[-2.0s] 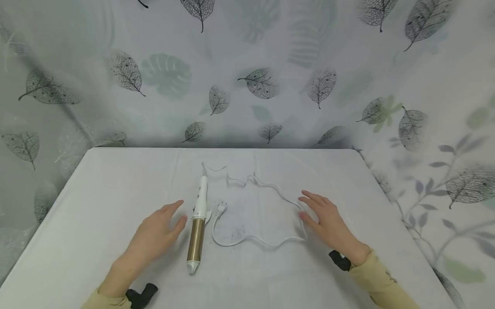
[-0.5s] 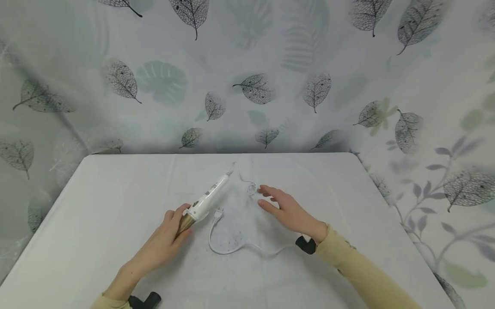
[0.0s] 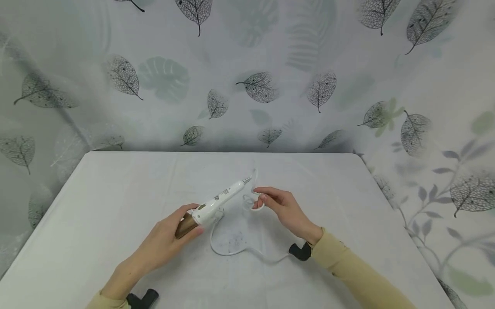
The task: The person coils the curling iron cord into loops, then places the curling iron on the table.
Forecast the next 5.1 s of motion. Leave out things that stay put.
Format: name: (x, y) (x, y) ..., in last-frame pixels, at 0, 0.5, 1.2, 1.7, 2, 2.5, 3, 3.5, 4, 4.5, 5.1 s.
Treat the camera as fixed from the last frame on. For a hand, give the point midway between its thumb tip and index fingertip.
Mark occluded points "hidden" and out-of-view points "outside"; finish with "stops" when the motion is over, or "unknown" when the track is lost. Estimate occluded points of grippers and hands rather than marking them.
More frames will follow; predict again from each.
white and gold curling iron: (203, 214) (206, 215) (202, 226) (207, 238) (209, 236) (204, 225) (200, 217) (200, 217) (201, 226) (204, 239) (206, 240)
white power cord with plug: (259, 207) (262, 234) (275, 241) (271, 232) (269, 231) (274, 233) (284, 208) (285, 207) (284, 203) (283, 194) (293, 192)
left hand: (203, 217) (205, 224) (195, 240) (204, 249) (205, 248) (196, 237) (197, 231) (194, 232) (194, 240) (197, 251) (200, 253)
right hand: (259, 195) (253, 212) (257, 212) (251, 218) (246, 217) (248, 212) (253, 221) (258, 227) (258, 225) (255, 221) (254, 220)

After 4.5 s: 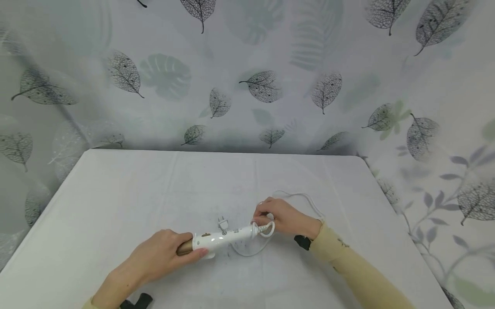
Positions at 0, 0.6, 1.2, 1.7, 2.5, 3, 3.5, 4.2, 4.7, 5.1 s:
white and gold curling iron: (204, 242) (206, 243) (205, 234) (203, 228) (196, 214) (197, 216) (203, 226) (210, 242) (212, 244) (214, 245)
white power cord with plug: (285, 197) (296, 195) (297, 204) (295, 212) (295, 222) (297, 219) (295, 208) (292, 198) (290, 195) (287, 195)
left hand: (196, 255) (200, 256) (200, 248) (200, 240) (191, 231) (193, 232) (198, 240) (204, 255) stops
right hand: (256, 224) (255, 223) (250, 219) (251, 225) (255, 214) (256, 226) (257, 221) (260, 219) (254, 220) (251, 226)

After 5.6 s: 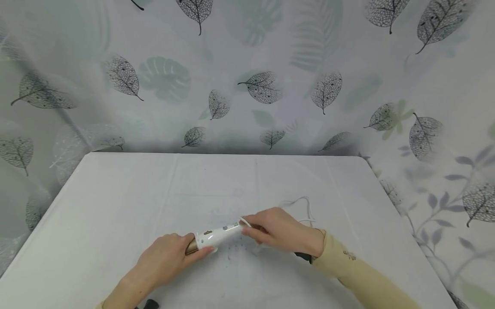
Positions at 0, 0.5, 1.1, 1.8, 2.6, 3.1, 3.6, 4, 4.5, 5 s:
white and gold curling iron: (207, 239) (204, 232) (201, 226) (208, 243) (207, 243) (205, 235) (201, 224) (196, 218) (198, 223) (204, 235)
white power cord with plug: (288, 205) (289, 218) (290, 215) (280, 214) (272, 226) (267, 237) (270, 239) (271, 235) (276, 210) (275, 208)
left hand: (201, 255) (197, 247) (196, 243) (200, 256) (200, 258) (199, 250) (197, 239) (192, 234) (193, 240) (196, 251)
right hand: (251, 235) (253, 234) (255, 223) (258, 222) (264, 218) (252, 227) (251, 232) (255, 232) (261, 227) (260, 215)

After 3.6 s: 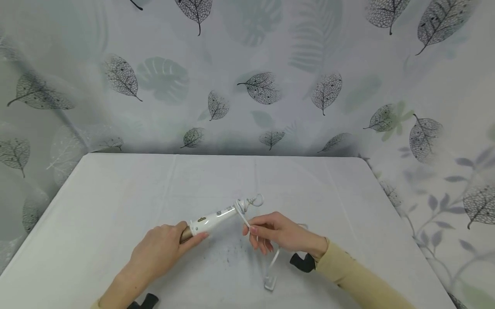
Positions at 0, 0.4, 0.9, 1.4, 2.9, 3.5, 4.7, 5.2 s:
white and gold curling iron: (200, 226) (195, 220) (197, 224) (203, 237) (205, 236) (201, 225) (207, 238) (203, 238)
white power cord with plug: (270, 241) (270, 237) (275, 212) (275, 210) (271, 231) (254, 230) (255, 223) (256, 221)
left hand: (196, 241) (191, 236) (191, 243) (195, 253) (200, 251) (196, 240) (198, 254) (195, 255)
right hand: (250, 234) (255, 234) (261, 229) (259, 217) (254, 223) (253, 237) (260, 227) (263, 217)

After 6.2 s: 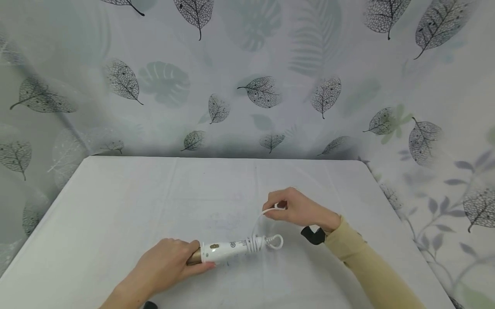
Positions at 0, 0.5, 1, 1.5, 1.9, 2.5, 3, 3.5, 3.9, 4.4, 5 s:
white and gold curling iron: (213, 251) (207, 244) (204, 243) (208, 245) (216, 249) (206, 238) (199, 228) (194, 223) (197, 225) (204, 231) (212, 246)
white power cord with plug: (259, 229) (261, 222) (263, 221) (262, 220) (256, 228) (252, 233) (249, 230) (248, 226) (250, 221) (253, 216) (258, 227)
left hand: (203, 265) (198, 258) (195, 257) (199, 259) (206, 262) (198, 254) (191, 245) (189, 241) (192, 243) (197, 248) (205, 262)
right hand: (267, 217) (269, 225) (286, 223) (278, 214) (258, 215) (253, 240) (256, 244) (253, 239) (254, 231) (258, 216) (259, 210)

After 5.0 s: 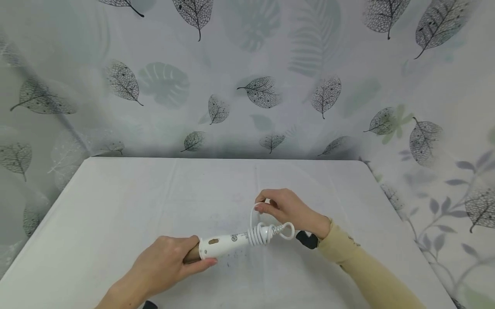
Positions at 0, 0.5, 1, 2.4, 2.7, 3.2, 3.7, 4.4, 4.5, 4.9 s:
white and gold curling iron: (211, 247) (211, 249) (212, 245) (202, 227) (199, 227) (191, 216) (197, 225) (212, 246) (213, 249) (215, 256)
white power cord with plug: (258, 227) (259, 228) (259, 228) (247, 238) (244, 238) (241, 224) (243, 222) (254, 228) (252, 230) (249, 233)
left hand: (205, 263) (204, 264) (204, 258) (196, 243) (192, 242) (185, 236) (189, 243) (203, 260) (203, 263) (205, 270)
right hand: (259, 211) (265, 214) (261, 218) (251, 259) (250, 266) (257, 259) (256, 247) (256, 226) (258, 224) (257, 214)

